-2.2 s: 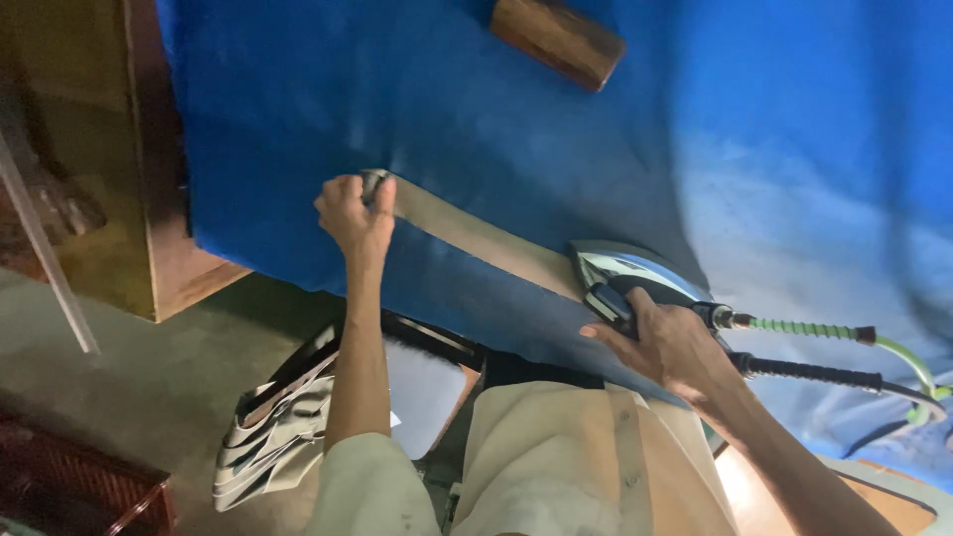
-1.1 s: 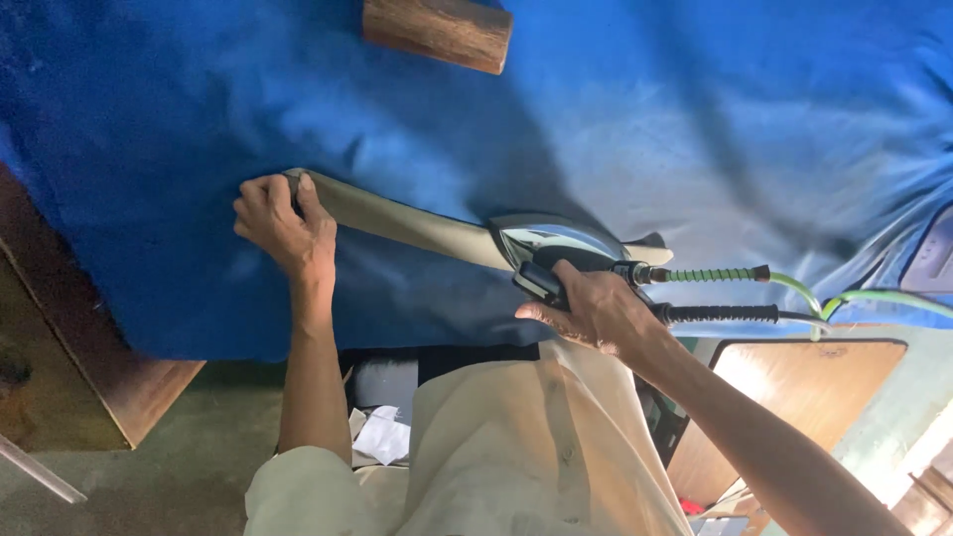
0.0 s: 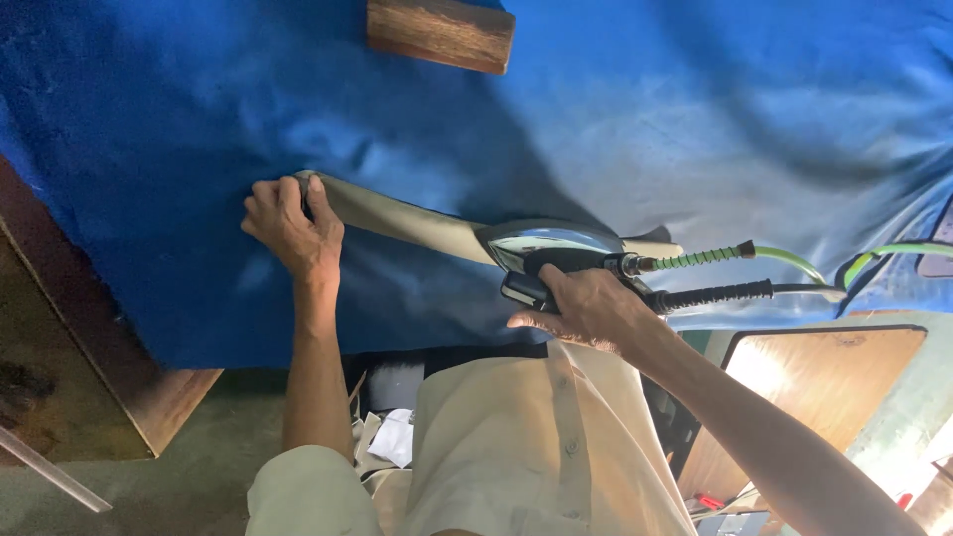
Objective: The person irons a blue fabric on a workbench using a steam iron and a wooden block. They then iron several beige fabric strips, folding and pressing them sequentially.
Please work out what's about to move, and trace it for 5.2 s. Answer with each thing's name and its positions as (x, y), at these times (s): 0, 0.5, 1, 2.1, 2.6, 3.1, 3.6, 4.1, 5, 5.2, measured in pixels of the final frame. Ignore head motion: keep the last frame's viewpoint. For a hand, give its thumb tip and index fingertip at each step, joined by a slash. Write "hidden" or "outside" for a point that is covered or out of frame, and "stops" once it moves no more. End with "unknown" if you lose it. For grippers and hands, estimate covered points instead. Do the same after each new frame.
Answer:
black and silver steam iron: (554, 264) (551, 261) (547, 254) (542, 250) (505, 252) (478, 221) (469, 230) (441, 239) (537, 314) (569, 270)
long beige fabric strip: (476, 243) (473, 243) (473, 241) (473, 234) (435, 221) (405, 203) (402, 201) (506, 246) (480, 242) (478, 244)
left hand: (315, 178)/(310, 208) (314, 169)/(309, 199) (317, 158)/(308, 186) (313, 151)/(305, 181) (317, 140)/(306, 166) (315, 130)/(305, 153) (319, 132)/(300, 160) (318, 137)/(299, 162) (312, 141)/(291, 155) (322, 140)/(292, 149)
right hand: (516, 320)/(556, 298) (511, 323)/(552, 303) (503, 299)/(543, 283) (497, 298)/(537, 284) (458, 305)/(499, 290) (406, 264)/(466, 251) (397, 265)/(449, 258) (365, 273)/(419, 266) (489, 360)/(527, 340) (518, 284)/(552, 294)

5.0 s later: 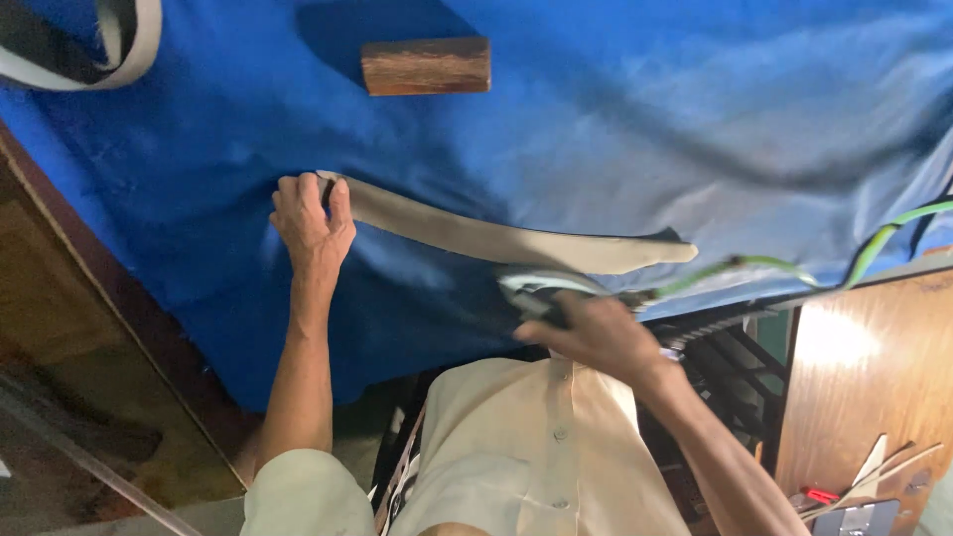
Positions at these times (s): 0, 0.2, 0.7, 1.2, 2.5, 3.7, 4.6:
black and silver steam iron: (566, 299) (587, 250) (537, 248) (511, 258) (443, 232) (540, 252) (551, 286)
long beige fabric strip: (503, 244) (501, 246) (464, 237) (459, 228) (505, 243) (467, 231) (467, 233)
brown wooden block: (426, 67) (426, 67) (426, 67) (426, 67) (426, 67) (426, 67) (451, 78)
left hand: (339, 182)/(324, 198) (347, 178)/(324, 192) (344, 150)/(329, 168) (344, 131)/(327, 153) (350, 138)/(326, 148) (361, 138)/(329, 147) (503, 115)/(537, 53)
right hand: (525, 350)/(562, 328) (537, 270)/(578, 278) (485, 292)/(529, 284) (457, 301)/(503, 297) (371, 262)/(421, 273) (485, 283)/(533, 295) (494, 334)/(547, 335)

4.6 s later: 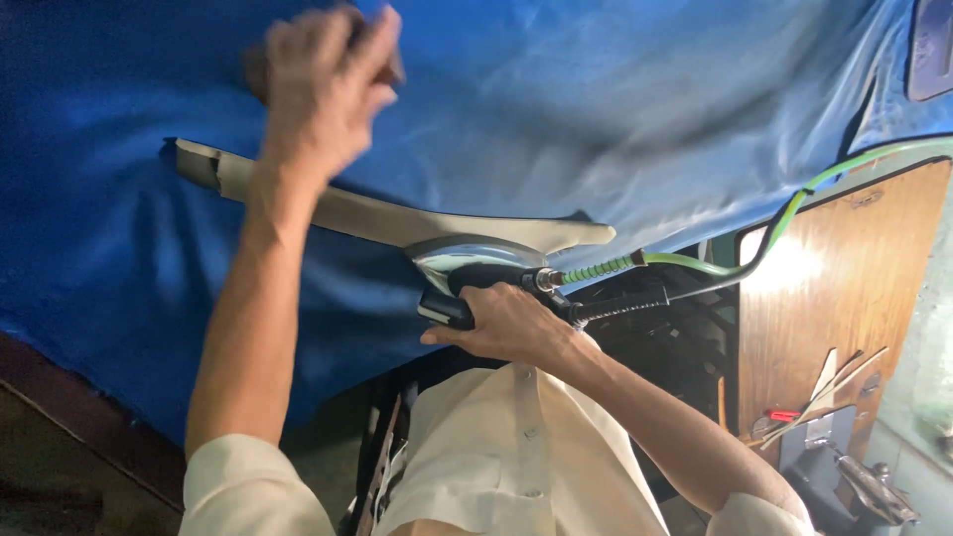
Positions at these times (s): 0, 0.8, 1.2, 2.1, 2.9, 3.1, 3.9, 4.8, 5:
black and silver steam iron: (479, 278) (670, 236) (646, 204) (601, 206) (599, 218) (585, 226) (574, 231) (542, 239) (539, 240)
long beige fabric strip: (390, 223) (390, 223) (405, 236) (405, 231) (415, 230) (409, 230) (391, 226) (379, 223) (372, 223)
brown wooden block: (323, 65) (497, 128) (480, 68) stops
left hand: (392, 100)/(405, 25) (571, 177)/(577, 131) (556, 251)/(556, 238) (518, 270)/(512, 264) (525, 240)/(536, 257) (514, 247)/(506, 252) (506, 246)/(511, 249) (484, 249)/(477, 246) (468, 245)/(465, 250)
right hand: (426, 341)/(485, 329) (638, 252)/(673, 265) (604, 212)/(655, 229) (573, 240)/(619, 243) (585, 233)/(629, 241) (564, 261)/(617, 255) (558, 252)/(603, 245) (531, 271)/(574, 262) (532, 289)/(568, 267)

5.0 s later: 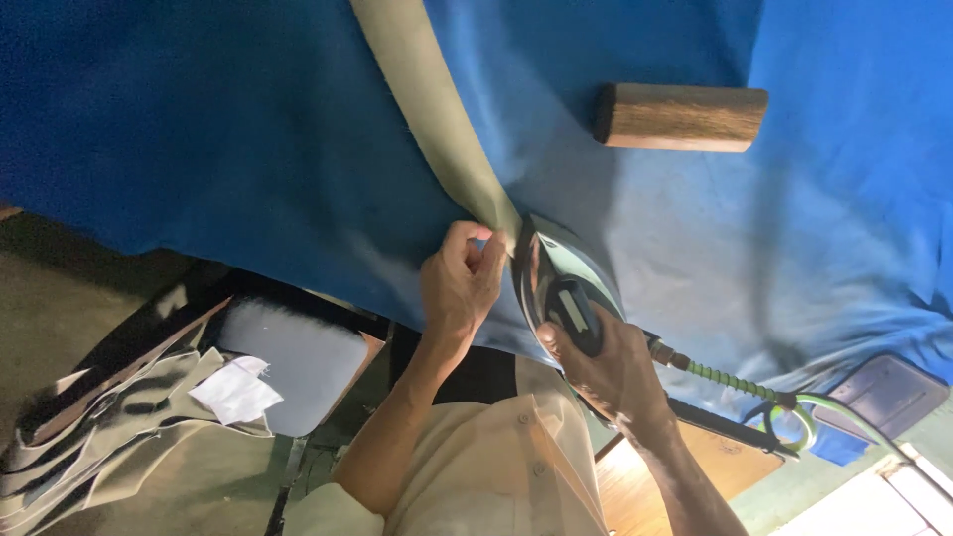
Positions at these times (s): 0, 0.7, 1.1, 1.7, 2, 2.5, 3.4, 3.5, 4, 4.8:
black and silver steam iron: (570, 298) (550, 283) (573, 286) (549, 276) (546, 276) (537, 272) (531, 267) (525, 262) (509, 250) (522, 304)
long beige fabric strip: (447, 134) (434, 117) (444, 124) (446, 132) (441, 124) (448, 129) (457, 136) (456, 136) (445, 114) (442, 144)
brown wooden block: (682, 118) (682, 118) (682, 118) (682, 118) (682, 118) (682, 118) (682, 118) (682, 118) (682, 118) (639, 194)
left hand: (502, 241)/(489, 242) (480, 214)/(464, 213) (488, 218)/(475, 246) (474, 210)/(461, 211) (471, 185)/(459, 220) (455, 189)/(446, 182) (449, 170)/(443, 166) (452, 170)/(433, 157) (474, 129)/(446, 137) (635, 243)/(709, 211)
right hand: (531, 335)/(567, 340) (519, 320)/(560, 325) (553, 304)/(576, 327) (507, 309)/(543, 322) (507, 308)/(551, 335) (501, 301)/(537, 312) (508, 292)/(534, 314) (498, 290)/(530, 314) (456, 278)/(498, 310) (443, 299)/(478, 340)

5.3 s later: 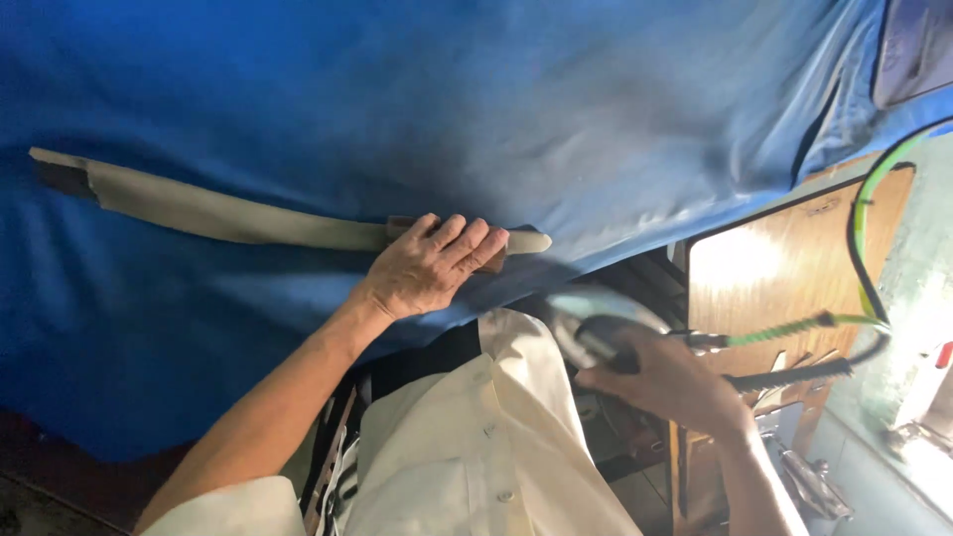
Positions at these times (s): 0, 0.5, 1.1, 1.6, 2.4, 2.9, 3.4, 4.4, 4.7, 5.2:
black and silver steam iron: (610, 337) (678, 229) (673, 177) (660, 179) (660, 182) (667, 189) (539, 218) (458, 243) (451, 248) (456, 252)
long beige fabric strip: (290, 228) (290, 228) (290, 228) (290, 228) (290, 228) (356, 236) (421, 222) (421, 220) (420, 219) (394, 218)
brown wooden block: (447, 244) (452, 249) (455, 252) (446, 252) (441, 235) outside stops
left hand: (474, 262)/(500, 235) (482, 264)/(511, 238) (479, 266)/(510, 239) (471, 266)/(502, 242) (470, 237)/(509, 216) (573, 287)/(552, 240) (400, 251)/(420, 271) (424, 244)/(432, 249) (422, 243)/(423, 244) (394, 236)/(402, 247)
right hand: (574, 377)/(616, 333) (673, 201)/(683, 247) (659, 160)/(702, 158) (657, 159)/(692, 174) (661, 156)/(686, 175) (668, 144)/(682, 185) (507, 198)/(555, 204) (435, 267)/(496, 250) (427, 281)/(488, 255) (437, 272)/(495, 257)

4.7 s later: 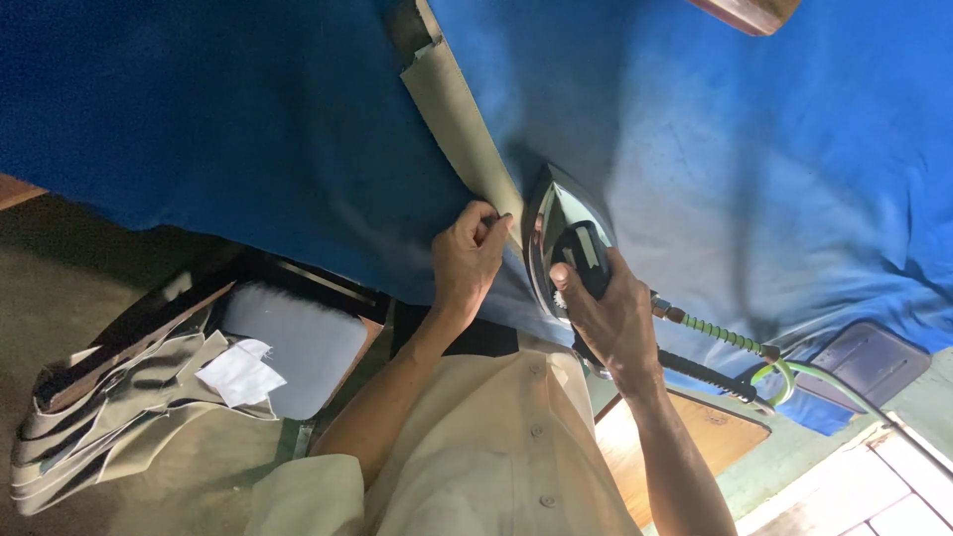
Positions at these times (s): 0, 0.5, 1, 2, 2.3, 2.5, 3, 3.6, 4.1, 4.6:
black and silver steam iron: (570, 253) (565, 258) (554, 251) (543, 246) (544, 246) (543, 244) (539, 235) (524, 241) (525, 255) (521, 271)
long beige fabric strip: (509, 205) (500, 187) (495, 178) (494, 174) (488, 168) (485, 164) (494, 181) (478, 159) (493, 194) (493, 194)
left hand: (506, 225)/(501, 226) (501, 201)/(491, 214) (496, 201)/(487, 202) (485, 193)/(478, 188) (483, 184)/(470, 180) (491, 175)/(476, 191) (477, 176)/(472, 179) (472, 171)/(442, 178) (674, 71)/outside unknown
right hand: (544, 261)/(578, 280) (549, 261)/(578, 286) (528, 261)/(565, 280) (515, 262)/(550, 279) (510, 270)/(552, 286) (516, 263)/(555, 287) (525, 242)/(553, 272) (483, 262)/(525, 276) (459, 265)/(506, 284) (455, 282)/(501, 302)

